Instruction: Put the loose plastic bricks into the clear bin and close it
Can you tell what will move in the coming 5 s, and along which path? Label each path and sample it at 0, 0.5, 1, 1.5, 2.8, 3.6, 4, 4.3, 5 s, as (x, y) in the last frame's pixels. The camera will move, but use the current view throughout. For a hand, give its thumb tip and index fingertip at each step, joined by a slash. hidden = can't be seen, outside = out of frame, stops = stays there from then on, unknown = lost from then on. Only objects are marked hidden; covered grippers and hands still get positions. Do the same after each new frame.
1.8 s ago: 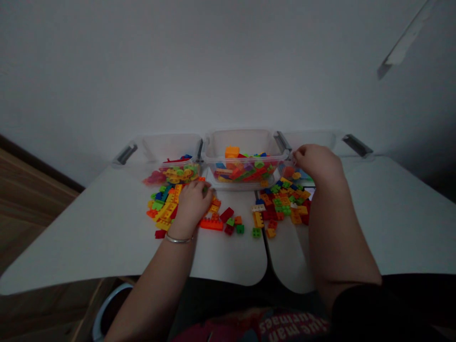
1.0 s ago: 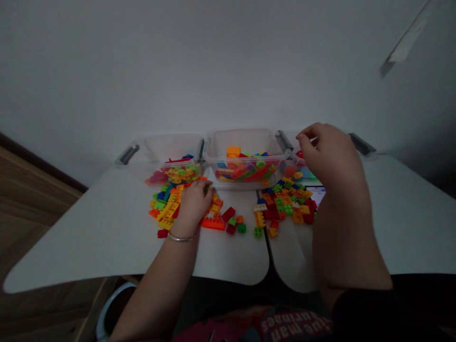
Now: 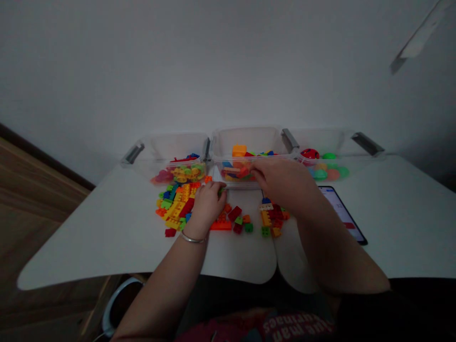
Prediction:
long orange brick: (221, 225) (221, 225) (221, 225) (221, 225) (221, 225) (221, 236) (222, 219) (223, 210) (228, 197)
left hand: (224, 191)/(225, 186) (221, 190)/(226, 187) (217, 188)/(221, 185) (218, 188)/(222, 185) (221, 188)/(224, 186) (207, 177)/(212, 175) (208, 178)/(213, 176) (209, 179)/(214, 178) (212, 181)/(218, 180)
right hand: (255, 169)/(252, 172) (244, 188)/(241, 192) (238, 202)/(237, 206) (236, 198)/(231, 200) (265, 155)/(262, 160) (220, 246)/(221, 222) (226, 223)/(227, 216) (231, 207)/(229, 204) (239, 196)/(234, 192)

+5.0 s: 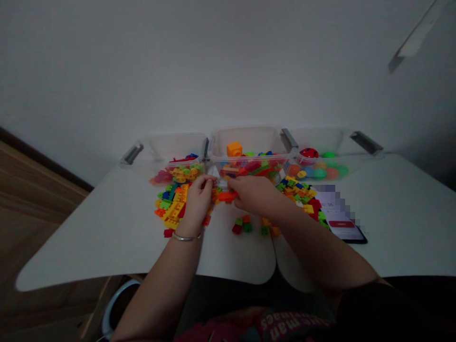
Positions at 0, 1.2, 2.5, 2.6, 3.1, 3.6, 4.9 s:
small red brick: hidden (231, 194) (231, 194) (230, 193) (232, 192) (233, 190) (258, 161)
left hand: (211, 181)/(217, 180) (213, 181)/(218, 182) (220, 194)/(223, 188) stops
right hand: (237, 196)/(232, 192) (261, 155)/(263, 159) (233, 193)/(230, 194) (233, 192)/(231, 194) (235, 191)/(233, 196) (237, 191)/(235, 193) (251, 156)/(252, 162)

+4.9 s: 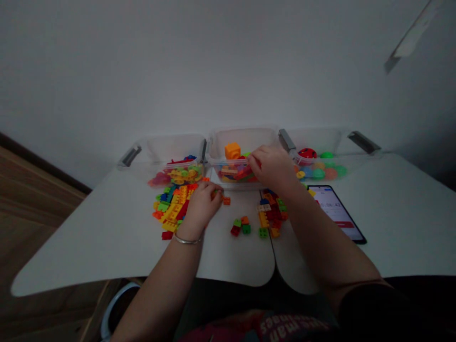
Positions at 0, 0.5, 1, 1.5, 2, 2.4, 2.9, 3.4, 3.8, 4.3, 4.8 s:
small orange brick: (227, 201) (227, 201) (227, 201) (226, 202) (242, 178) (263, 149) hidden hidden hidden hidden hidden
lime green brick: hidden hidden hidden hidden hidden hidden hidden (217, 195) (218, 194) (219, 184) (223, 186)
left hand: (220, 191)/(223, 191) (220, 191)/(223, 191) (215, 190)/(220, 188) (216, 191)/(219, 189) (217, 190)/(220, 190) (217, 191)/(219, 190) (216, 191)/(219, 191) (222, 199)/(218, 191) (224, 199)/(220, 191) (225, 192)/(224, 181) (229, 193)/(228, 182)
right hand: (250, 157)/(251, 163) (252, 155)/(245, 150) (233, 179)/(229, 180) (229, 204)/(228, 202) (247, 178)/(243, 177) (267, 147)/(262, 147) (252, 158)/(250, 157) (252, 157)/(248, 154) (238, 174)/(235, 175) (230, 191)/(230, 191) (230, 189)/(227, 190)

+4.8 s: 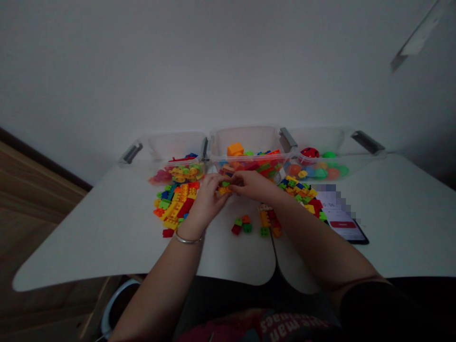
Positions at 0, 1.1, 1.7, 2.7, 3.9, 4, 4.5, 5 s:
yellow rectangular brick: (224, 190) (264, 141) (241, 167) stops
lime green brick: (224, 184) (221, 186) (227, 192) (224, 189) (260, 149) (266, 148) hidden hidden
left hand: (230, 192)/(229, 180) (225, 187)/(227, 185) (231, 195)/(232, 189) (229, 191)/(227, 181) (228, 192)/(229, 181) (227, 192)/(229, 182) (233, 197)/(235, 195) (238, 233)/(241, 214)
right hand: (231, 187)/(228, 189) (272, 142)/(264, 144) (248, 166)/(248, 158) (229, 184)/(225, 180) (257, 153)/(252, 148) (263, 151)/(257, 145) (257, 153)/(261, 161) (255, 152)/(250, 151)

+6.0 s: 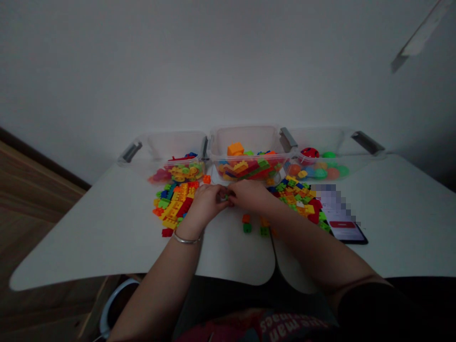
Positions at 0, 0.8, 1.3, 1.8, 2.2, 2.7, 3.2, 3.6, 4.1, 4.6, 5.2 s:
small lime green brick: (224, 197) (228, 194) (239, 169) hidden hidden hidden hidden hidden hidden hidden hidden
small dark red brick: (236, 229) (236, 229) (236, 229) (236, 229) (234, 204) (233, 195) (223, 183) (225, 185) (260, 146) hidden hidden
left hand: (230, 202)/(226, 195) (225, 201)/(225, 194) (224, 196)/(226, 193) (228, 196)/(230, 194) (238, 208)/(232, 200) (233, 200)/(232, 195) (226, 190)/(225, 184) (225, 190)/(223, 185) (237, 198)/(239, 198) (242, 215)/(253, 216) (240, 220)/(248, 216)
right hand: (231, 197)/(232, 197) (234, 196)/(229, 199) (247, 169)/(238, 165) (253, 155)/(251, 159) (256, 152)/(249, 150) (261, 147)/(252, 147) (227, 186)/(226, 183) (224, 189)/(224, 185) (262, 150)/(255, 147) (261, 156)/(257, 159) (264, 146)/(258, 149)

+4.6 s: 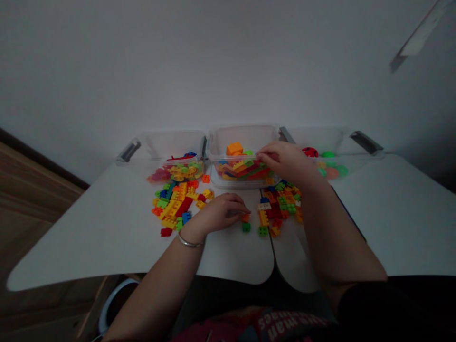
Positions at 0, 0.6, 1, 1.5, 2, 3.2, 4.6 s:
small orange brick: (245, 219) (243, 216) (238, 195) (230, 186) (227, 188) hidden hidden
small dark green brick: (246, 227) (246, 227) (246, 227) (246, 227) (246, 227) (246, 227) (231, 190)
left hand: (241, 215)/(252, 215) (239, 219)/(247, 216) (237, 199)/(237, 193) (229, 186)/(222, 182) (228, 184)/(223, 181) (248, 218)/(249, 208) (234, 194)/(231, 186)
right hand: (261, 156)/(257, 158) (264, 146)/(258, 149) (254, 155)/(247, 154) (231, 189)/(221, 188) (228, 191)/(224, 186) (258, 151)/(255, 150) (233, 178)/(232, 178)

